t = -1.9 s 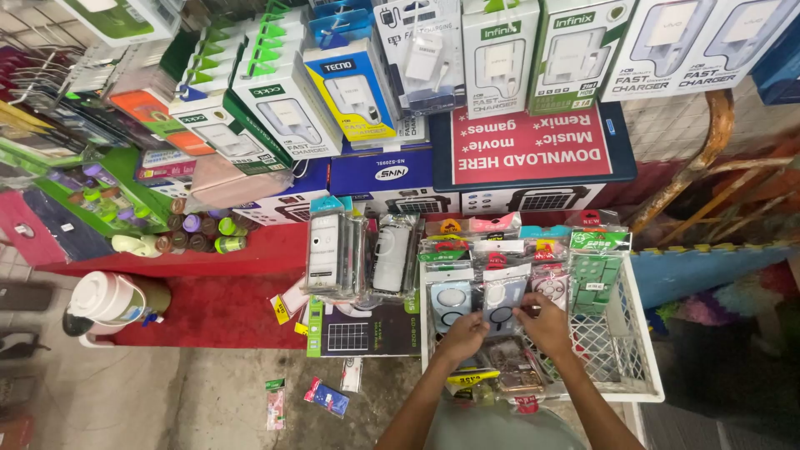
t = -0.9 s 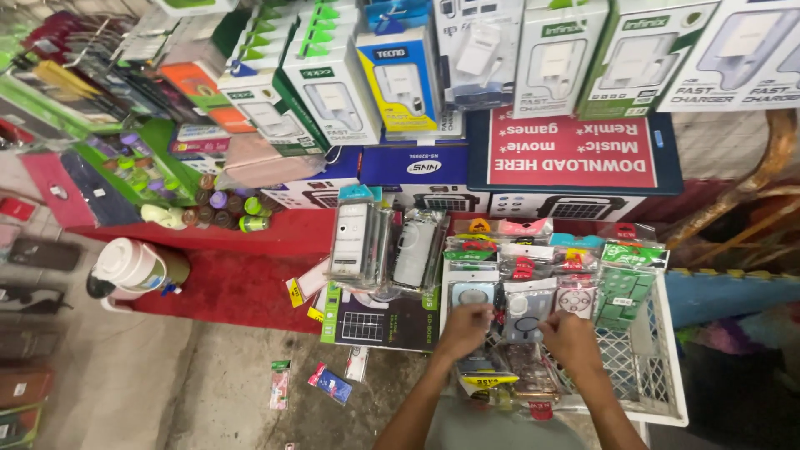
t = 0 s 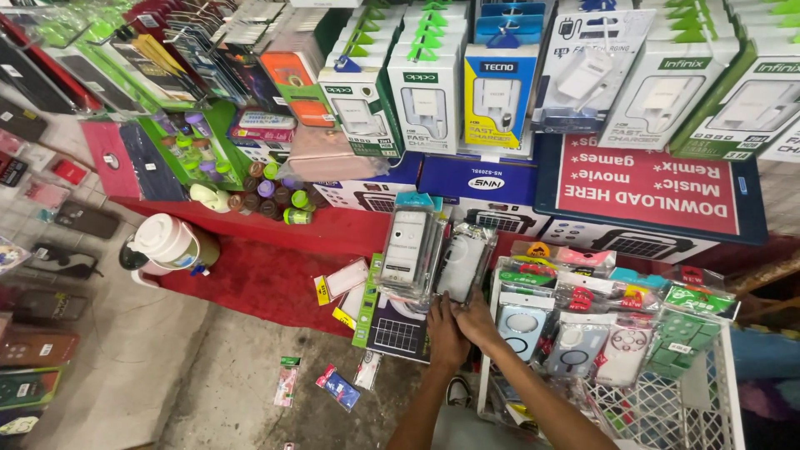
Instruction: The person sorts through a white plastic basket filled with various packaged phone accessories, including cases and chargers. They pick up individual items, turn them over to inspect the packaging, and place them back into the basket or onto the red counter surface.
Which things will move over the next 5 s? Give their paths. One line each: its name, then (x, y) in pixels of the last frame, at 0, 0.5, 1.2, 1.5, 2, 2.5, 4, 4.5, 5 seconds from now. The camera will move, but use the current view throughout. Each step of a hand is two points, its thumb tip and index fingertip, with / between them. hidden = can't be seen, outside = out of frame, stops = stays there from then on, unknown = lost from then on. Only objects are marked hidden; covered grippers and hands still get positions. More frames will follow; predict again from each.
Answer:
black phone case in yellow-lettered packet: (461, 265) (459, 264) (471, 277) (542, 293) (574, 354) (578, 350) (569, 353) stops
white phone case in clear packet: hidden hidden hidden (475, 275) (475, 275) (475, 275) (459, 265) (482, 292) (551, 323)
left hand: (469, 328)/(444, 291) (474, 321)/(458, 292) (478, 329)/(467, 311) (537, 343)/(524, 319) (570, 362)/(560, 360) (568, 358)/(573, 340) (464, 327)/(447, 294) (475, 330)/(481, 319) (539, 351)/(537, 337)
right hand: (454, 302)/(476, 282) (448, 301)/(469, 290) (484, 310)/(500, 284) (559, 316)/(564, 298) (597, 368)/(618, 351) (596, 363)/(614, 348) (450, 325)/(467, 301) (501, 314)/(516, 289) (571, 335)/(574, 317)

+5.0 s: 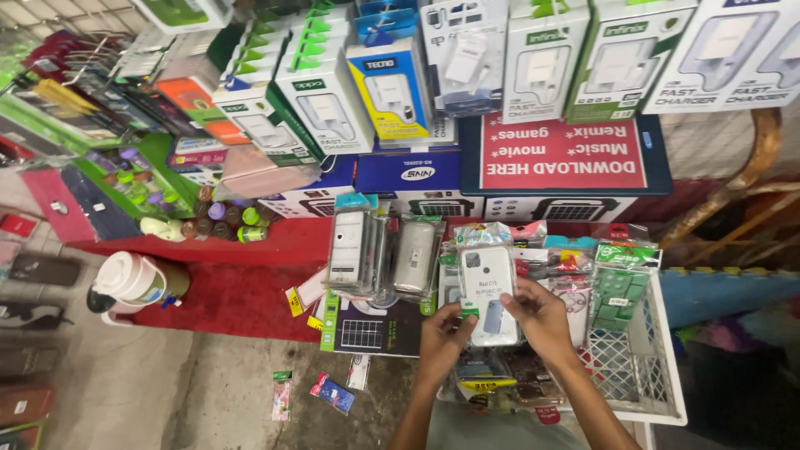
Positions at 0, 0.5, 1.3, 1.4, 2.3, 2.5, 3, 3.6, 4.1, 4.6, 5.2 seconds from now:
white phone case in clear packet: (489, 291) (535, 294) (632, 307) (631, 307) (615, 306) stops
pink phone case in green-topped packet: (415, 256) (415, 256) (415, 256) (415, 256) (415, 256) (415, 256) (414, 252) (407, 258) (404, 258) (442, 267) (520, 269)
left hand: (475, 319)/(473, 307) (522, 319)/(516, 305) (616, 337)/(617, 329) (614, 337)/(623, 326) (413, 306)/(412, 285) (410, 301)/(399, 279) (423, 307)/(417, 275) (417, 309)/(415, 282) (395, 296)/(396, 287) (426, 319)/(418, 298) (501, 311)/(495, 288)
right hand: (504, 299)/(506, 282) (552, 304)/(556, 288) (648, 322)/(672, 306) (641, 325)/(653, 311) (460, 320)/(452, 294) (400, 288)/(412, 271) (388, 285)/(423, 266) (390, 294)/(420, 272) (403, 294)/(408, 269) (460, 288)/(462, 265) (545, 295)/(550, 272)

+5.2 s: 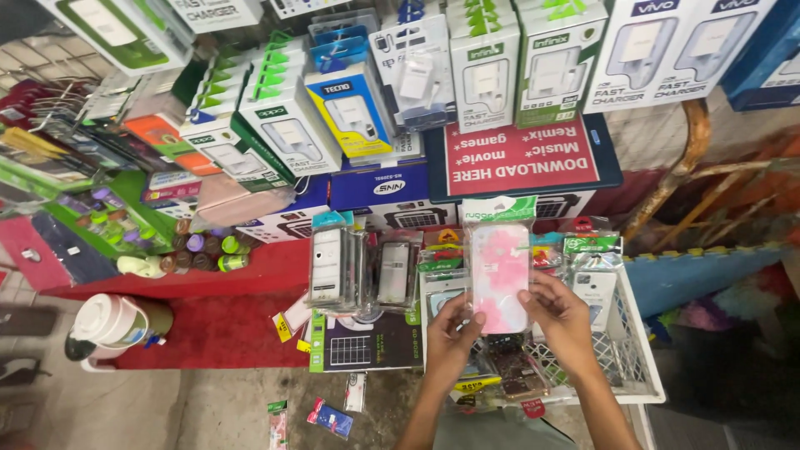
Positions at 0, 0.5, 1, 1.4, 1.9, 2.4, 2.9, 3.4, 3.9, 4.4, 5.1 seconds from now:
pink phone case in green-topped packet: (499, 274) (545, 282) (597, 298) (594, 308) (592, 319) (572, 322) (554, 324) (523, 311) stops
colorful cartoon phone case in packet: (395, 271) (395, 271) (395, 271) (395, 271) (395, 279) (392, 276) (396, 276) (390, 288) (380, 312) (406, 311) (401, 304)
brown phone case in pink-topped packet: hidden hidden hidden hidden hidden hidden hidden hidden (396, 286) (423, 286) (463, 288)
left hand: (483, 316)/(476, 295) (517, 324)/(512, 294) (423, 318)/(421, 303) (400, 310)/(396, 301) (396, 305)/(390, 308) (393, 305)/(393, 306) (396, 305)/(396, 308) (393, 323)/(397, 322) (392, 357)/(383, 342) (409, 347)/(383, 317) (395, 327)/(399, 312)
right hand: (523, 296)/(525, 274) (563, 294)/(570, 276) (606, 310)/(626, 305) (603, 323)/(615, 312) (608, 324)/(620, 309) (585, 319)/(600, 309) (564, 323)/(582, 315) (488, 311)/(490, 296) (394, 331)/(414, 291) (418, 327)/(428, 286) (486, 293)/(469, 287)

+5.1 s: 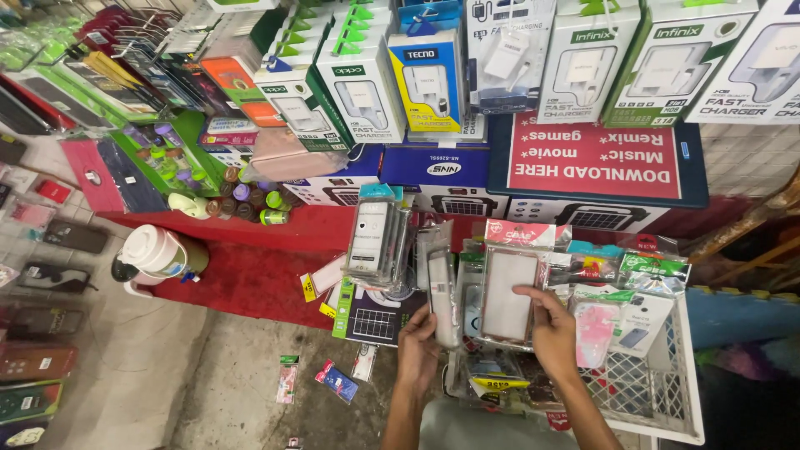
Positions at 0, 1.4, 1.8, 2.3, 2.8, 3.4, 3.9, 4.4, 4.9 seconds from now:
colorful cartoon phone case in packet: (441, 294) (505, 307) (648, 308) (605, 330) (599, 345) (590, 344) (598, 349) (617, 338) (617, 338)
brown phone case in pink-topped packet: (510, 290) (475, 307) (485, 313) (489, 322) (468, 324) (467, 325) (465, 327) (488, 321) (559, 394)
left hand: (432, 315)/(438, 301) (471, 321)/(478, 309) (474, 323)/(479, 301) (472, 328)/(472, 295) (465, 323)/(492, 325) (458, 325)/(489, 320) (460, 327)/(484, 333) (488, 325)/(449, 294) (533, 382)/(556, 375)
right hand: (535, 300)/(517, 291) (519, 314)/(508, 303) (635, 331)/(662, 311) (596, 348)/(603, 328) (597, 345)/(634, 338) (595, 342)/(617, 345) (604, 337)/(626, 331) (530, 377)/(523, 346) (592, 375)/(584, 353)

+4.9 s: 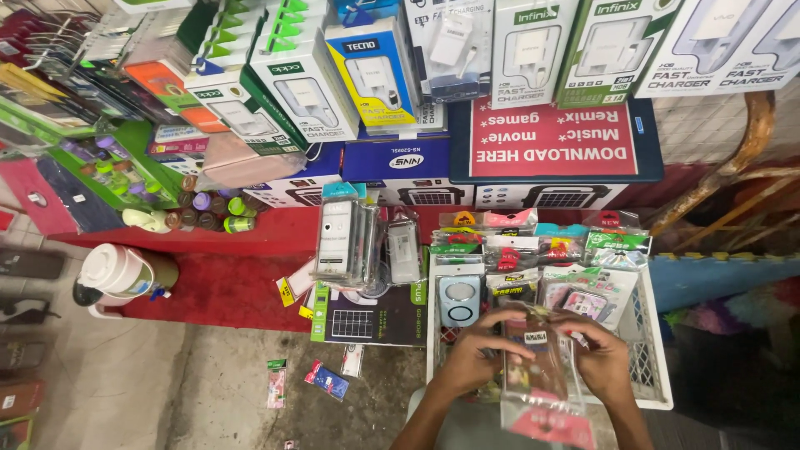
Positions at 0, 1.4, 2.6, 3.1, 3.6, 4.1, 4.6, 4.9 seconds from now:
brown phone case in pink-topped packet: (538, 369) (476, 278) (458, 275) (443, 276) (444, 284) (441, 277) (438, 278) (434, 275)
left hand: (511, 360)/(531, 351) (487, 314)/(462, 279) (496, 311)/(444, 276) (492, 299)/(437, 282) (494, 304)/(436, 286) (492, 298)/(435, 278) (489, 299)/(434, 280) (491, 299)/(432, 285)
right hand: (568, 346)/(559, 325) (518, 349)/(520, 328) (508, 338)/(518, 325) (507, 335)/(517, 325) (504, 325)/(509, 312) (505, 322)/(519, 307) (503, 327)/(517, 305) (498, 329)/(512, 312)

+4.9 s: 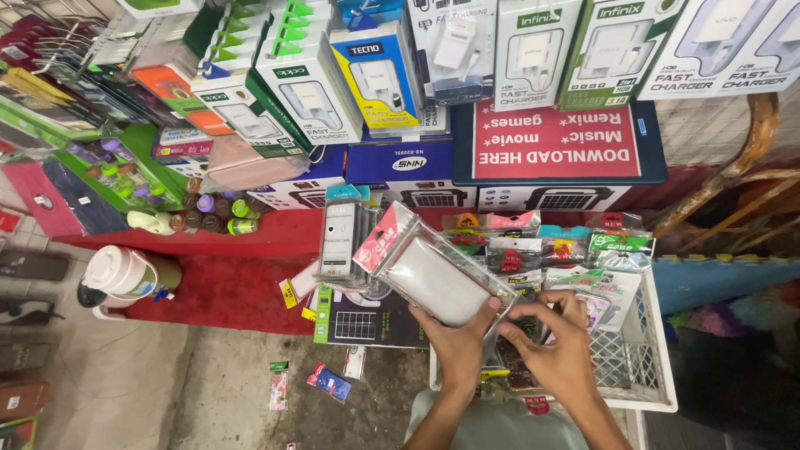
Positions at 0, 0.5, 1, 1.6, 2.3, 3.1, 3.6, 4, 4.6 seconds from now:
brown phone case in pink-topped packet: (436, 275) (436, 273) (459, 267) (480, 264) (493, 267) (547, 382) (535, 386) (536, 393) (532, 394)
left hand: (493, 300)/(434, 285) (493, 294)/(437, 281) (490, 304)/(449, 268) (471, 321)/(477, 307) (498, 323)/(484, 282) (511, 350)/(524, 346) (522, 387)/(517, 364) (529, 386)/(541, 369) (409, 298)/(413, 283)
right hand: (500, 330)/(514, 313) (502, 329)/(509, 321) (516, 344)/(504, 323) (518, 342)/(514, 328) (511, 320)/(550, 266) (554, 366)/(540, 343) (561, 362)/(520, 343) (516, 335)/(493, 305) (472, 336)/(457, 318)

